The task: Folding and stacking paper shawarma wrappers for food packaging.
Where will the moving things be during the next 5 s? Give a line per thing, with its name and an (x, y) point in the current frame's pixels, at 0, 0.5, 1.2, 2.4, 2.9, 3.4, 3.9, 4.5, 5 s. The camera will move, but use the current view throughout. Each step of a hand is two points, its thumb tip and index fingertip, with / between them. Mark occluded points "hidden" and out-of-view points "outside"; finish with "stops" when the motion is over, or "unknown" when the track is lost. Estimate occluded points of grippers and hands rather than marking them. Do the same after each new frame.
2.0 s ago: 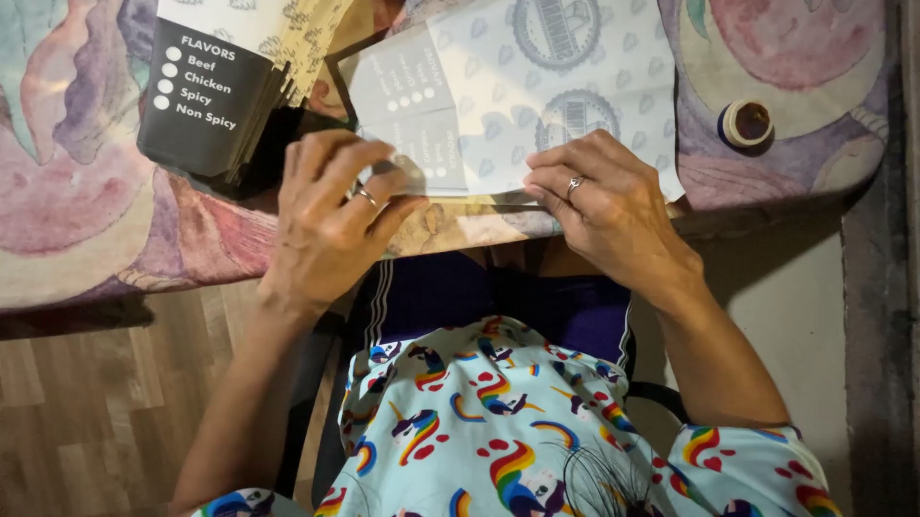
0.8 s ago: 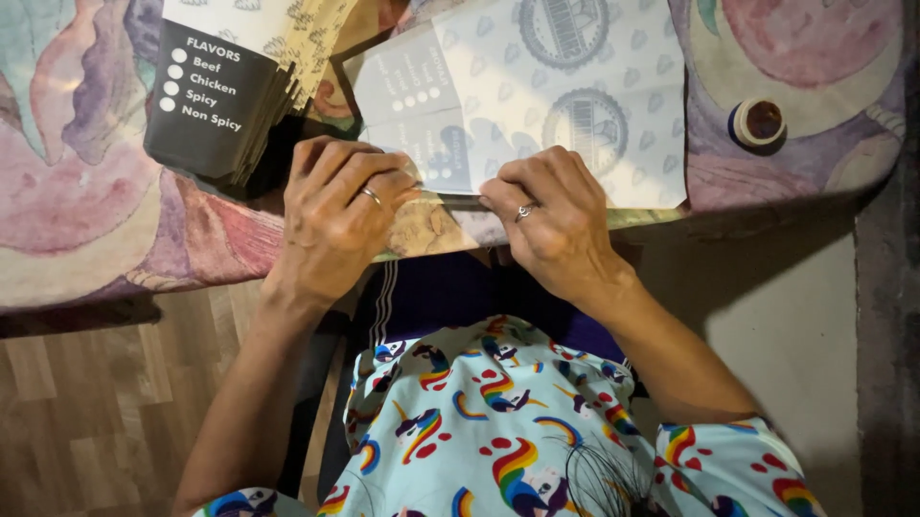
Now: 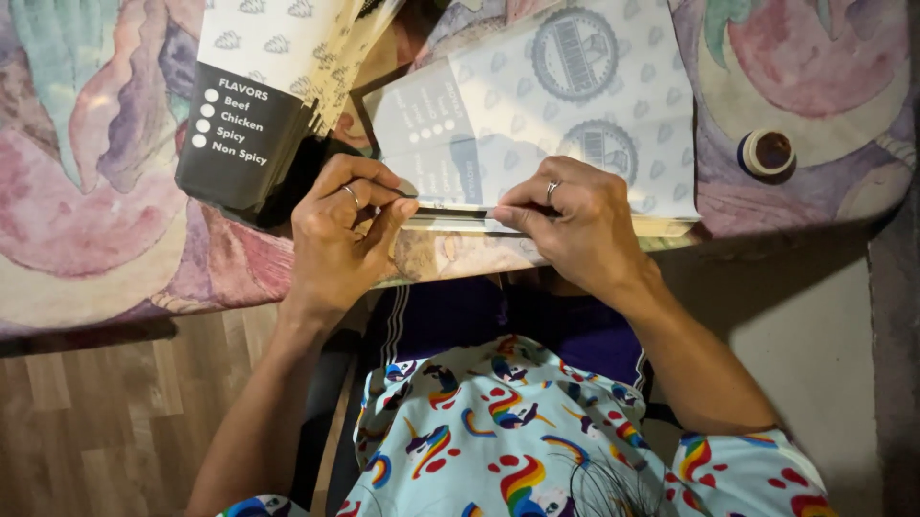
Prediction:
printed paper shawarma wrapper: (535, 126) (532, 118) (534, 119) (538, 129) (544, 133) (544, 130) (554, 133) (549, 132) (557, 133)
small round jar with white rim: (768, 152) (768, 152) (768, 152) (768, 152) (768, 152) (768, 152) (768, 152) (768, 152) (729, 166)
left hand: (415, 195)/(399, 204) (412, 192)/(399, 203) (441, 222)/(444, 218) (487, 298)/(534, 207) (475, 296)/(532, 213) (476, 294)/(547, 211) (438, 231)/(571, 215) (499, 251)/(570, 215) (452, 235)/(568, 212)
right hand: (494, 207)/(502, 207) (501, 207)/(499, 200) (502, 209)/(498, 200) (549, 209)/(575, 210) (590, 214)/(601, 207) (592, 214)/(604, 212) (621, 211)/(635, 211) (672, 210)/(693, 205) (716, 168)/(728, 171)

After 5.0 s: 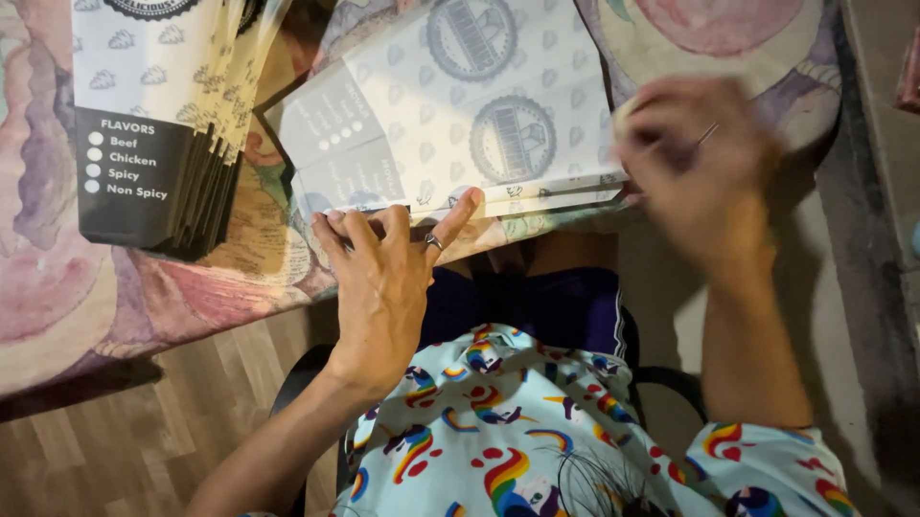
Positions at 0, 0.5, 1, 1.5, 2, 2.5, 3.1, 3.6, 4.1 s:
printed paper shawarma wrapper: (454, 118) (453, 118) (448, 120) (448, 119) (447, 120) (443, 119) (427, 119) (427, 121) (435, 128)
small round jar with white rim: (635, 122) (624, 185) (622, 179) (606, 179) (595, 184) (613, 181) (409, 214) (373, 216) hidden
left hand: (375, 237)/(478, 195) (358, 232)/(477, 194) (384, 240)/(477, 192) (397, 244)/(477, 189) (409, 238)/(476, 185) (390, 241)/(473, 189) (405, 240)/(386, 207) (429, 265)/(385, 206) (443, 217)/(423, 196)
right hand: (621, 126)/(628, 128) (604, 206)/(619, 183) (604, 197)/(620, 178) (590, 197)/(600, 183) (575, 203)/(587, 189) (595, 197)/(607, 187) (399, 230)/(401, 204) (382, 240)/(351, 146) (447, 229)/(445, 212)

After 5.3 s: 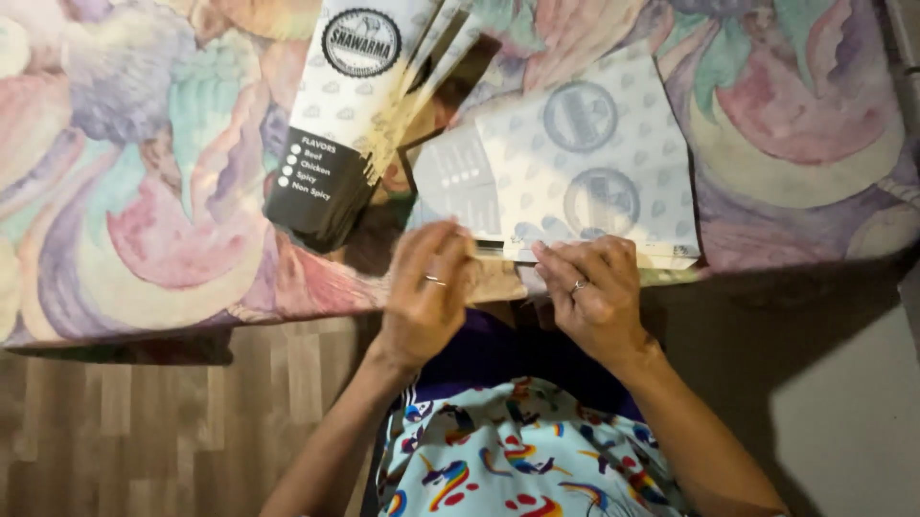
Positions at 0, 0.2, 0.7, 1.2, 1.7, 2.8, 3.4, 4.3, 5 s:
left hand: (475, 257)/(468, 235) (470, 242)/(463, 220) (483, 251)/(478, 227) (434, 229)/(422, 205) (415, 232)/(403, 208) (451, 245)/(450, 248) (456, 220)/(453, 219) (518, 282)/(496, 242) (533, 278)/(511, 220)
right hand: (538, 259)/(534, 248) (539, 256)/(534, 243) (543, 259)/(538, 246) (543, 257)/(543, 250) (539, 259)/(536, 252) (532, 254)/(531, 245) (541, 245)/(556, 254) (560, 229)/(562, 243) (550, 84)/(551, 78)

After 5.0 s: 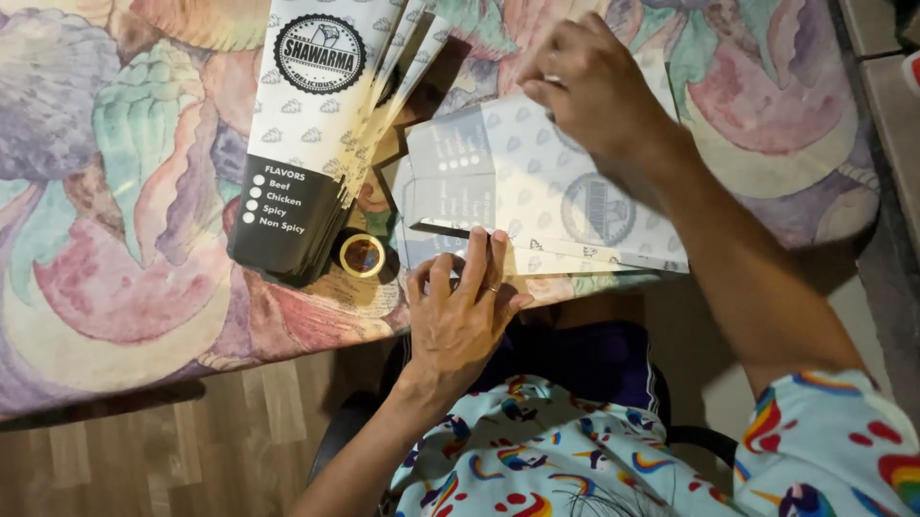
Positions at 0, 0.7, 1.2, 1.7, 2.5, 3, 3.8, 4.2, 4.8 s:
printed paper shawarma wrapper: (546, 184) (545, 187) (553, 204) (553, 207) (556, 209) (560, 214) (561, 216) (556, 212) (553, 212)
left hand: (529, 295)/(500, 236) (531, 290)/(497, 236) (529, 290)/(497, 245) (534, 289)/(495, 245) (466, 235)/(470, 234) (467, 228)/(473, 234) (463, 225)/(470, 235) (473, 235)/(470, 246) (468, 230)/(474, 234)
right hand: (525, 88)/(525, 81) (508, 98)/(511, 92) (521, 235)/(523, 233) (517, 245)/(519, 243) (530, 243)/(531, 247) (643, 258)/(639, 262) (635, 262)/(640, 258) (630, 259)/(637, 242) (645, 260)/(640, 262)

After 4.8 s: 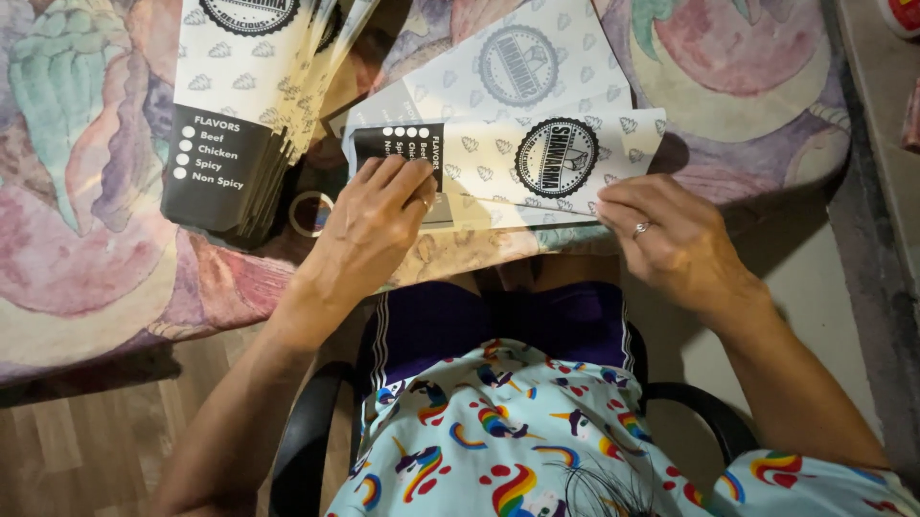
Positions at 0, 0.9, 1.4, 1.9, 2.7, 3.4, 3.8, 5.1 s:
printed paper shawarma wrapper: (509, 162) (509, 170) (520, 167) (482, 163) (497, 165) stops
small round jar with white rim: (312, 214) (312, 214) (311, 217) (427, 142) (554, 114) (359, 135) (634, 104) (627, 190)
left hand: (421, 185)/(428, 189) (491, 285)/(505, 190) (461, 249)/(483, 220) (464, 259)/(500, 197) (479, 272)/(503, 192) (461, 254)/(501, 203) (483, 266)/(505, 192) (487, 267)/(509, 190)
right hand: (605, 210)/(601, 213) (602, 244)/(596, 219) (312, 263)/(303, 214) (429, 166)/(410, 143) (551, 141)/(547, 117) (363, 145)/(344, 139) (626, 130)/(628, 105) (613, 211)/(623, 192)

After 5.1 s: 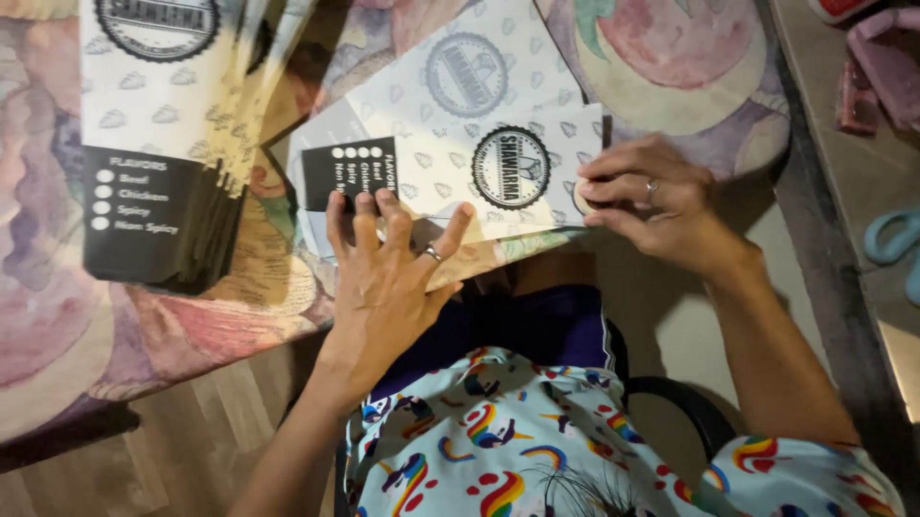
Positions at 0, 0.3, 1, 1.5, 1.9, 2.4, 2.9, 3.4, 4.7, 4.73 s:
printed paper shawarma wrapper: (457, 172) (457, 183) (463, 177) (466, 180) (453, 88) (159, 95) (160, 101) (151, 135) stops
small round jar with white rim: (589, 195) (400, 147) (630, 104) (652, 119) (648, 113) (647, 110) (654, 113) (645, 116) stops
left hand: (458, 281)/(471, 204) (449, 284)/(469, 209) (477, 295)/(469, 205) (409, 234)/(443, 203) (339, 143)/(346, 128) (220, 158)/(86, 132) (267, 179)/(110, 138) (353, 270)/(297, 180) (354, 269)/(327, 219) (354, 269)/(326, 221)
right hand: (578, 216)/(586, 197) (412, 172)/(405, 160) (619, 116)/(623, 93) (626, 113)/(635, 94) (626, 109)/(635, 92) (625, 112)/(638, 92) (632, 115)/(656, 75) (579, 235)/(591, 156) (476, 245)/(472, 226) (476, 245)/(472, 226)

